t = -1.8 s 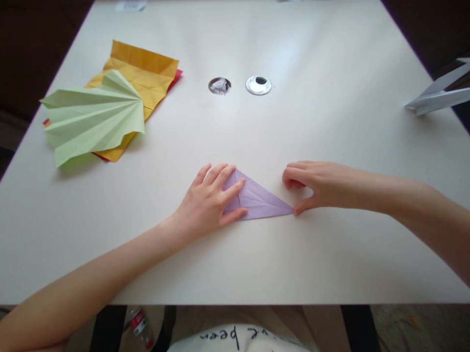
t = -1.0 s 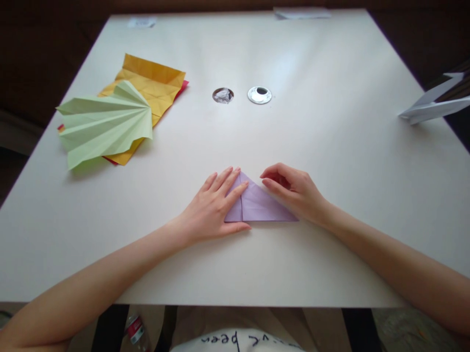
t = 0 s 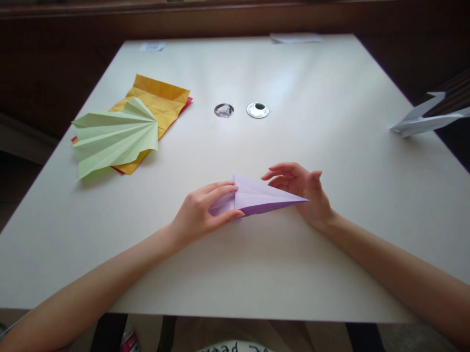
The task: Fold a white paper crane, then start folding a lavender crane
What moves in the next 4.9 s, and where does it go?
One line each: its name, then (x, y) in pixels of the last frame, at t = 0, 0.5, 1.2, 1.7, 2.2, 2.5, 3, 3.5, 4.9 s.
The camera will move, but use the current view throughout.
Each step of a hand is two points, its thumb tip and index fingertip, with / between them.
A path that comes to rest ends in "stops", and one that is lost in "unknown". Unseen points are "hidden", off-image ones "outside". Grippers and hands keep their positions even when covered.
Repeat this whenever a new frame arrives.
lavender origami paper: (256, 196) (254, 193) (251, 191) (255, 177) (242, 186) (238, 189) (236, 192) (234, 189) (227, 198)
left hand: (241, 212)/(240, 191) (236, 206)/(238, 188) (228, 197)/(239, 168) (224, 188)/(239, 161) (220, 186)/(230, 164) (222, 183)/(227, 163) (215, 181)/(222, 159) (217, 177)/(216, 152) (218, 178)/(229, 179)
right hand: (316, 168)/(273, 172) (275, 219)/(260, 171) (260, 206)/(255, 179) (242, 182)/(238, 163) (242, 190)/(234, 163) (243, 191)/(237, 163) (249, 184)/(244, 164) (255, 181)/(246, 169) (256, 192)/(234, 195)

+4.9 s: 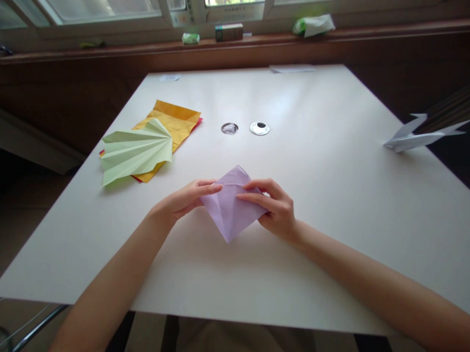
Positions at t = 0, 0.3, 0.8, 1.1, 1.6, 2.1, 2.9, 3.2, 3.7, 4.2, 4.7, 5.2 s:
lavender origami paper: (231, 203) (229, 215) (235, 209) (235, 212) (252, 172) (256, 187) (248, 174) (250, 177) (251, 173) (257, 177) (260, 174) (243, 179)
left hand: (224, 186)/(233, 187) (226, 184)/(230, 182) (225, 179)/(226, 177) (226, 180)/(229, 181) (224, 176)/(229, 165) (228, 183)/(230, 173) (218, 172)/(220, 173) (220, 173)/(223, 171) (223, 175)/(226, 175) (229, 184)/(228, 171) (230, 186)/(229, 180) (211, 170)/(206, 176)
right hand: (256, 199)/(237, 200) (249, 212)/(233, 215) (252, 193)/(253, 181) (253, 187)/(250, 187) (255, 178)/(251, 175) (250, 186)/(248, 182) (251, 178)/(251, 180) (252, 177)/(251, 181) (255, 177)/(252, 184) (253, 178)/(249, 180) (254, 183)/(246, 176) (264, 164)/(270, 163)

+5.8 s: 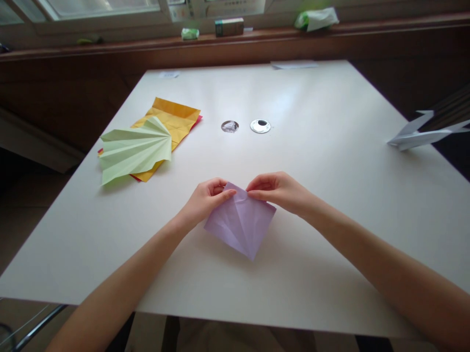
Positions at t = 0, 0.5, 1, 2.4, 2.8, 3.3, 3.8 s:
lavender origami paper: (242, 220) (241, 213) (237, 202) (240, 207) (239, 203) (238, 209) (242, 203)
left hand: (239, 190)/(234, 192) (239, 192)/(232, 197) (230, 184)/(221, 193) (236, 240)/(250, 209) (236, 232)/(244, 223) (229, 221)/(236, 223) (231, 230)/(233, 228)
right hand: (248, 194)/(247, 195) (245, 191)/(248, 196) (249, 188)/(251, 196) (258, 213)/(248, 203) (255, 231)/(244, 214) (254, 234)/(246, 224) (261, 213)/(254, 214)

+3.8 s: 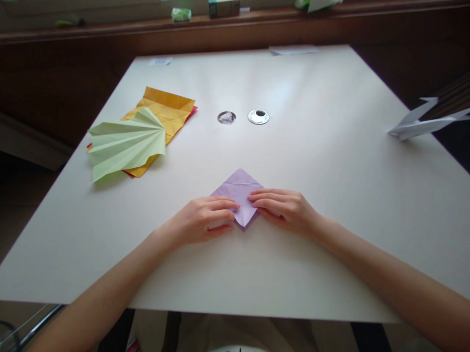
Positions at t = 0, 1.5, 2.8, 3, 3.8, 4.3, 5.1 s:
lavender origami paper: (241, 198) (242, 200) (254, 225) (252, 235) (245, 242) (246, 249) (253, 253)
left hand: (229, 225)/(232, 223) (228, 220)/(237, 221) (245, 227)/(248, 214) (241, 219)/(237, 231) (236, 213)/(242, 201) (241, 217)/(247, 207) (249, 223)/(249, 218)
right hand: (260, 208)/(253, 209) (257, 221)/(251, 216) (263, 221)/(260, 231) (264, 210)/(263, 220) (254, 216)/(250, 220) (253, 214)/(250, 220) (251, 218)/(251, 220)

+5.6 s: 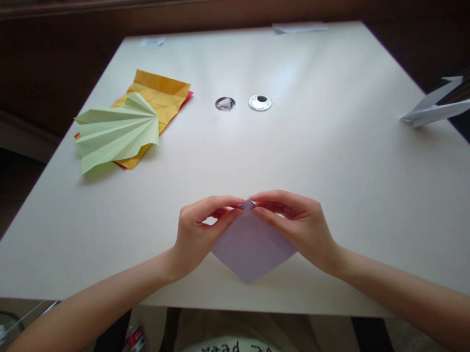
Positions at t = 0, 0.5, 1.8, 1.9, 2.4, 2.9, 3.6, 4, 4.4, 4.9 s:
lavender origami paper: (250, 243) (250, 245) (240, 211) (242, 208) (242, 208) (243, 208) (243, 207) (246, 216) (236, 200) (236, 215)
left hand: (238, 211)/(244, 205) (238, 213)/(248, 209) (238, 214)/(255, 205) (240, 216)/(257, 206) (243, 215)/(236, 181) (242, 215)/(240, 190) (256, 242)/(241, 187) (246, 258)/(254, 199) (233, 225)/(235, 186) (222, 209)/(245, 209)
right hand: (256, 210)/(251, 202) (258, 211)/(249, 208) (267, 189)/(266, 193) (268, 189)/(266, 193) (268, 188)/(266, 192) (269, 188)/(267, 192) (270, 189)/(269, 192) (265, 198)/(253, 195) (260, 197)/(254, 193) (257, 210)/(247, 202)

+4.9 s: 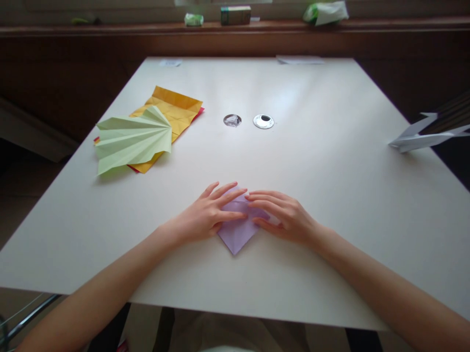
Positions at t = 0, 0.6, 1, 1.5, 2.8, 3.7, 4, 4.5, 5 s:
lavender origami paper: (238, 221) (243, 207) (246, 224) (246, 225) (246, 224) (245, 219) (247, 212) stops
left hand: (225, 215)/(246, 216) (233, 231)/(241, 193) (240, 219)/(244, 203) (240, 219)/(245, 203) (240, 219)/(246, 200) (237, 216)/(245, 197) (235, 236)/(243, 195) (235, 221)/(240, 200) (228, 209)/(230, 210)
right hand: (257, 218)/(249, 209) (261, 205)/(249, 197) (256, 212)/(247, 209) (255, 213)/(245, 206) (258, 212)/(242, 195) (259, 208)/(248, 203) (254, 215)/(247, 191) (254, 214)/(248, 191) (257, 226)/(247, 190)

